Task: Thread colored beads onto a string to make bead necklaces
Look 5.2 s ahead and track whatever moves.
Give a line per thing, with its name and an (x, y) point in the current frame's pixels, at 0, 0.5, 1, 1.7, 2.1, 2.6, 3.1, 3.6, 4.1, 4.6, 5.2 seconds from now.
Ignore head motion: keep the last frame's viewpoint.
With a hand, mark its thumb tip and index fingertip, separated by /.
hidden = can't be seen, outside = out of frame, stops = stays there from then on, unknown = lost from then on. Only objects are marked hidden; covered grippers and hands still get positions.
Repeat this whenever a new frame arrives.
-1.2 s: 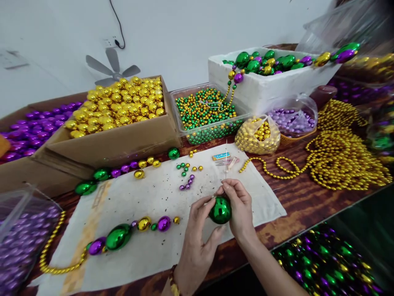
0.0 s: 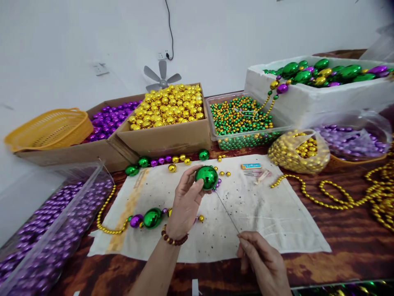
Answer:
large round green bead: (206, 178) (208, 179) (206, 178) (219, 198) (214, 196) (212, 194) (223, 198) (241, 203) (229, 212) (231, 214) (232, 217)
long beading needle: (228, 213) (228, 213) (227, 214) (230, 220) (228, 219) (225, 217) (233, 214) (239, 192) (221, 196) (221, 200) (221, 202)
small purple bead: (209, 188) (209, 188) (209, 188) (209, 188) (209, 188) (209, 188) (209, 188) (209, 188) (209, 178) (209, 180) (211, 181)
left hand: (202, 180)/(201, 167) (202, 180)/(202, 168) (199, 179)/(200, 168) (219, 209)/(213, 187) (209, 201)/(206, 184) (209, 200)/(207, 183) (223, 204)/(217, 186) (207, 187)/(210, 184) (209, 176)/(211, 175) (207, 178)/(211, 175) (211, 180)/(216, 175)
right hand: (244, 241)/(238, 240) (245, 240)/(238, 241) (245, 242)/(238, 241) (237, 232)/(232, 236) (239, 234)/(233, 244) (232, 234)/(227, 241) (239, 226)/(233, 225) (248, 221)/(246, 228) (240, 225)/(240, 236) (242, 229)/(244, 242) (245, 230)/(247, 244)

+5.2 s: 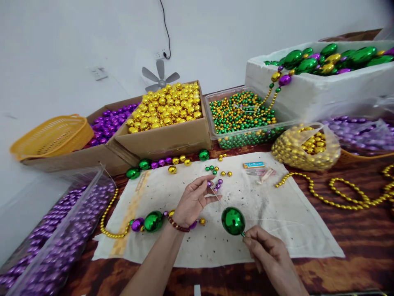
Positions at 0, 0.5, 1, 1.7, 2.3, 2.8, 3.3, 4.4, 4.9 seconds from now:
large round green bead: (233, 221) (229, 214) (254, 232) (216, 222) (212, 222) stops
long beading needle: (222, 205) (224, 200) (276, 199) hidden hidden (258, 194) (248, 194) (234, 208) (238, 209)
small purple bead: (209, 183) (220, 190) hidden hidden hidden (225, 223) stops
medium gold bead: (187, 163) (187, 163) (187, 163) (187, 163) (187, 163) (187, 163) (193, 162) (216, 174) (227, 184)
left hand: (209, 182)/(215, 177) (217, 187)/(221, 187) (266, 214)/(270, 216) (234, 214)/(236, 216) (229, 230)/(225, 227) (187, 165)/(187, 158) (197, 165)/(195, 161) (215, 173)/(215, 167) (227, 184)/(225, 176)
right hand: (246, 235)/(250, 250) (238, 231)/(240, 242) (279, 199)/(275, 195) unknown

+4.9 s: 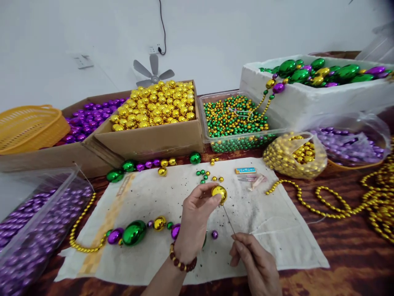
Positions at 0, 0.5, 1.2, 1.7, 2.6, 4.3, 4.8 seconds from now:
long beading needle: (229, 220) (231, 226) (227, 201) (227, 202) (225, 202) hidden (226, 202)
medium gold bead: (219, 195) (222, 203) (233, 216) (232, 216) (234, 218) hidden (239, 225)
small green bead: hidden hidden hidden (201, 189) (209, 177) hidden (233, 213)
medium purple bead: (148, 164) (148, 164) (148, 164) (148, 164) (148, 164) (159, 169) (211, 185)
left hand: (219, 194)/(217, 186) (227, 207)/(221, 196) (208, 198)/(204, 195) (201, 190)/(201, 189) (208, 177)/(214, 173) (162, 173)/(159, 161) (215, 192)/(212, 178)
right hand: (240, 244)/(232, 244) (238, 244)/(231, 244) (241, 232)/(237, 232) (242, 231)/(236, 235) (246, 236)/(239, 235) unknown

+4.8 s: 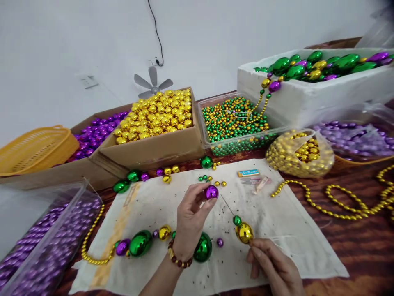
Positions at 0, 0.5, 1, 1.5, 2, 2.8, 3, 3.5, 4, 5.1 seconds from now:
long beading needle: (229, 208) (224, 213) (227, 212) (223, 213) (217, 213) (223, 213) (222, 217) (224, 216) (235, 238) (242, 208)
medium gold bead: (244, 233) (239, 238) (235, 230) (232, 231) (227, 233) (232, 232) (233, 238) (230, 231) (230, 226) (248, 218)
small green bead: (237, 220) (232, 225) (230, 219) (226, 220) (221, 219) (225, 219) (226, 225) (225, 219) (224, 213) (241, 206)
medium purple bead: (211, 192) (208, 187) (217, 196) (211, 198) (208, 196) (211, 199) (207, 195) (215, 203) (217, 199) (235, 193)
left hand: (214, 200)/(211, 185) (208, 189)/(207, 178) (218, 200)/(214, 187) (213, 201)/(208, 191) (210, 196)/(207, 190) (214, 204)/(210, 186) (208, 198)/(206, 184) (218, 207)/(214, 192) (219, 199)/(219, 190) (223, 184)/(225, 184)
right hand: (257, 250)/(251, 258) (252, 253)/(247, 266) (246, 244)/(240, 254) (243, 245)/(237, 257) (239, 251)/(233, 260) (243, 249)/(238, 260) (244, 253)/(240, 264) (239, 246)/(234, 252) (239, 242)/(237, 244) (258, 230)/(254, 238)

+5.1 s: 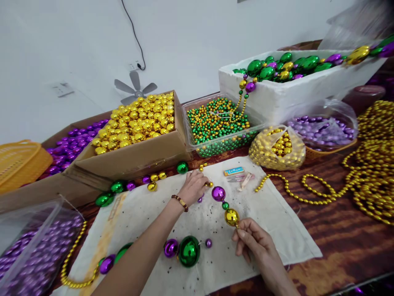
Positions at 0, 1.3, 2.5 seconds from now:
long beading needle: (227, 207) (218, 213) hidden
medium gold bead: (231, 217) (229, 227) (227, 214)
small green bead: (225, 206) (221, 215) (228, 202)
medium purple bead: (219, 194) (211, 204) (233, 192)
small gold bead: (206, 183) (196, 185) (236, 180)
left hand: (209, 185)/(211, 185) (194, 179)/(201, 183) (238, 177)/(244, 175)
right hand: (240, 227)/(238, 235) (237, 237)/(236, 249) (244, 210)/(242, 213)

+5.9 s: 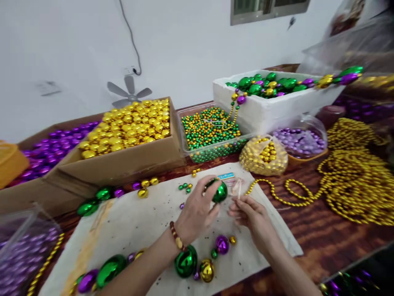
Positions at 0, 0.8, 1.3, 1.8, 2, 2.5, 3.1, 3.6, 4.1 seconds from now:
long beading needle: (239, 189) (247, 187) (222, 218) (222, 217) (226, 219) (223, 194) (216, 206) (216, 208) (221, 206)
large oval green bead: (217, 191) (216, 192) (200, 183) (206, 189) (215, 200) (232, 210) (226, 216) (228, 219) (233, 218)
small purple bead: (182, 206) (182, 206) (182, 206) (182, 206) (182, 206) hidden hidden (198, 192) (214, 199)
left hand: (215, 202)/(222, 182) (210, 188)/(212, 181) (192, 176)/(198, 177) (200, 184)/(201, 176) (214, 198)/(211, 185) (209, 205)/(211, 199) (190, 198)/(192, 196) (196, 191)/(201, 188) (211, 193)/(213, 190)
right hand: (239, 202)/(236, 202) (246, 209)/(242, 205) (242, 251)/(233, 244) (236, 241)/(228, 239) (232, 231)/(225, 229) (243, 223)/(240, 225) (240, 227)/(237, 230) (243, 231)/(239, 235) (247, 228)/(243, 234)

